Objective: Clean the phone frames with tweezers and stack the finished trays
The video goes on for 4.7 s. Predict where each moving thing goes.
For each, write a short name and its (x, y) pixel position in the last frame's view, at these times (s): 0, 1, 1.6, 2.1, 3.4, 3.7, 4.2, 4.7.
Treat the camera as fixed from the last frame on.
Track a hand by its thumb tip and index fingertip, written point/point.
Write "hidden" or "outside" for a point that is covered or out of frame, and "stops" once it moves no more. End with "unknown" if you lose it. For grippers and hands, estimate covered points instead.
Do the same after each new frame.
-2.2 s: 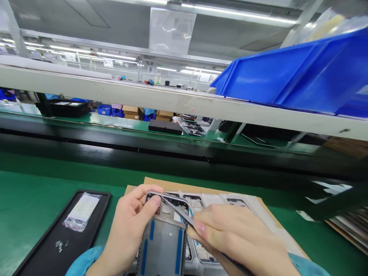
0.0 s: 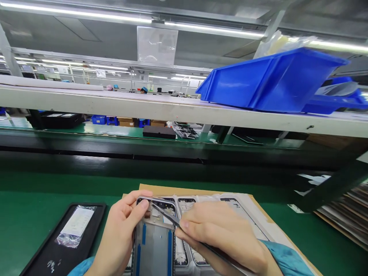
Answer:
metal tweezers: (193, 234) (180, 229) (179, 229) (179, 230) (197, 227) (199, 225) stops
right hand: (185, 232)/(182, 238) (182, 226)/(178, 243) (180, 233)/(186, 253) (180, 231)/(179, 243) (181, 225)/(182, 233) (182, 224)/(185, 232) stops

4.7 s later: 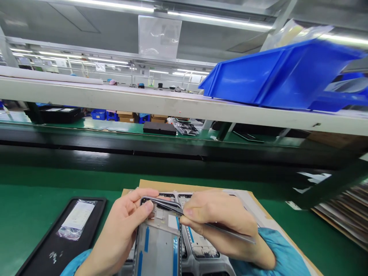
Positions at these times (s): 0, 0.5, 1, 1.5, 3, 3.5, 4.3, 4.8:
metal tweezers: (202, 221) (201, 225) (201, 223) (237, 230) hidden hidden (251, 211) (177, 271)
phone frame with blue strips: (159, 244) (155, 242) (156, 241) (151, 239) (191, 242) (232, 228) (233, 232) (233, 232)
left hand: (157, 198)/(156, 194) (156, 197)/(155, 194) (156, 198)/(156, 196) (151, 192)/(149, 193) unknown
right hand: (187, 221)/(188, 230) (183, 223)/(184, 228) (184, 224)/(185, 231) (209, 219)/(214, 219) (190, 209)/(197, 215) (217, 202)/(220, 202) (232, 203)/(246, 212) (162, 254)/(177, 251)

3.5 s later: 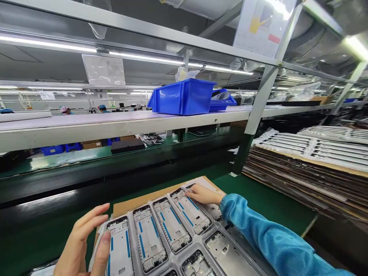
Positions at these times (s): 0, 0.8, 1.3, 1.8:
metal tweezers: hidden (203, 192) (158, 275) (134, 249)
right hand: (184, 196)/(187, 196) (192, 192)/(201, 194) (144, 268)/(156, 256) (127, 259)/(135, 257)

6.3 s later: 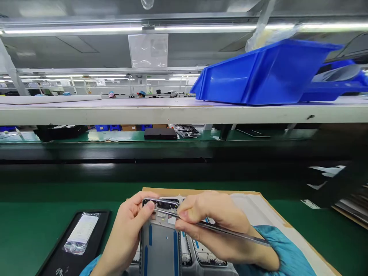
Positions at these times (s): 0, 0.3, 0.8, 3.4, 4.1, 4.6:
metal tweezers: (212, 228) (205, 226) (200, 224) (219, 185) (167, 188) (168, 188)
phone frame with blue strips: (161, 244) (169, 246) (166, 249) (263, 233) stops
right hand: (179, 223)/(193, 234) (174, 219)/(186, 229) (169, 219)/(183, 232) (217, 191)/(218, 187) (168, 191)/(171, 186) (169, 194)/(171, 189)

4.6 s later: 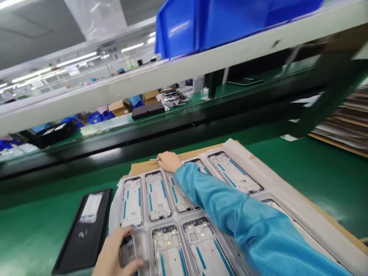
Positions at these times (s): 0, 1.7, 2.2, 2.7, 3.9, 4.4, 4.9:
metal tweezers: (156, 159) (155, 158) (161, 134) (234, 210) hidden hidden hidden
phone frame with blue strips: (245, 253) (245, 253) (245, 253) (245, 253) (245, 253) outside (244, 264)
right hand: (158, 164)/(160, 160) (157, 163)/(159, 158) (159, 141)/(164, 143) (237, 215)/(231, 221) (232, 239)/(237, 232) (228, 245)/(242, 248) (237, 239)/(239, 247)

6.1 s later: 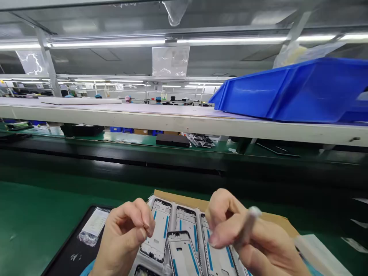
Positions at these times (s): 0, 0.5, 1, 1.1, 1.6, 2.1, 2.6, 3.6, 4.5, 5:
metal tweezers: (246, 228) (233, 243) (221, 258) (218, 260) (218, 256) (220, 248) (210, 222) (264, 200) (282, 208) (243, 212)
phone frame with blue strips: (185, 257) (185, 257) (185, 257) (185, 257) (185, 257) (185, 257) (185, 257) (188, 247) (147, 178) (157, 197)
left hand: (149, 228)/(141, 230) (156, 240)/(151, 240) (159, 244)/(151, 242) (159, 244)/(151, 242) (160, 235)/(151, 236) (159, 231)/(154, 233) (163, 220)/(161, 221) (177, 212)/(169, 211) (147, 184)/(143, 172) (161, 189)/(150, 172)

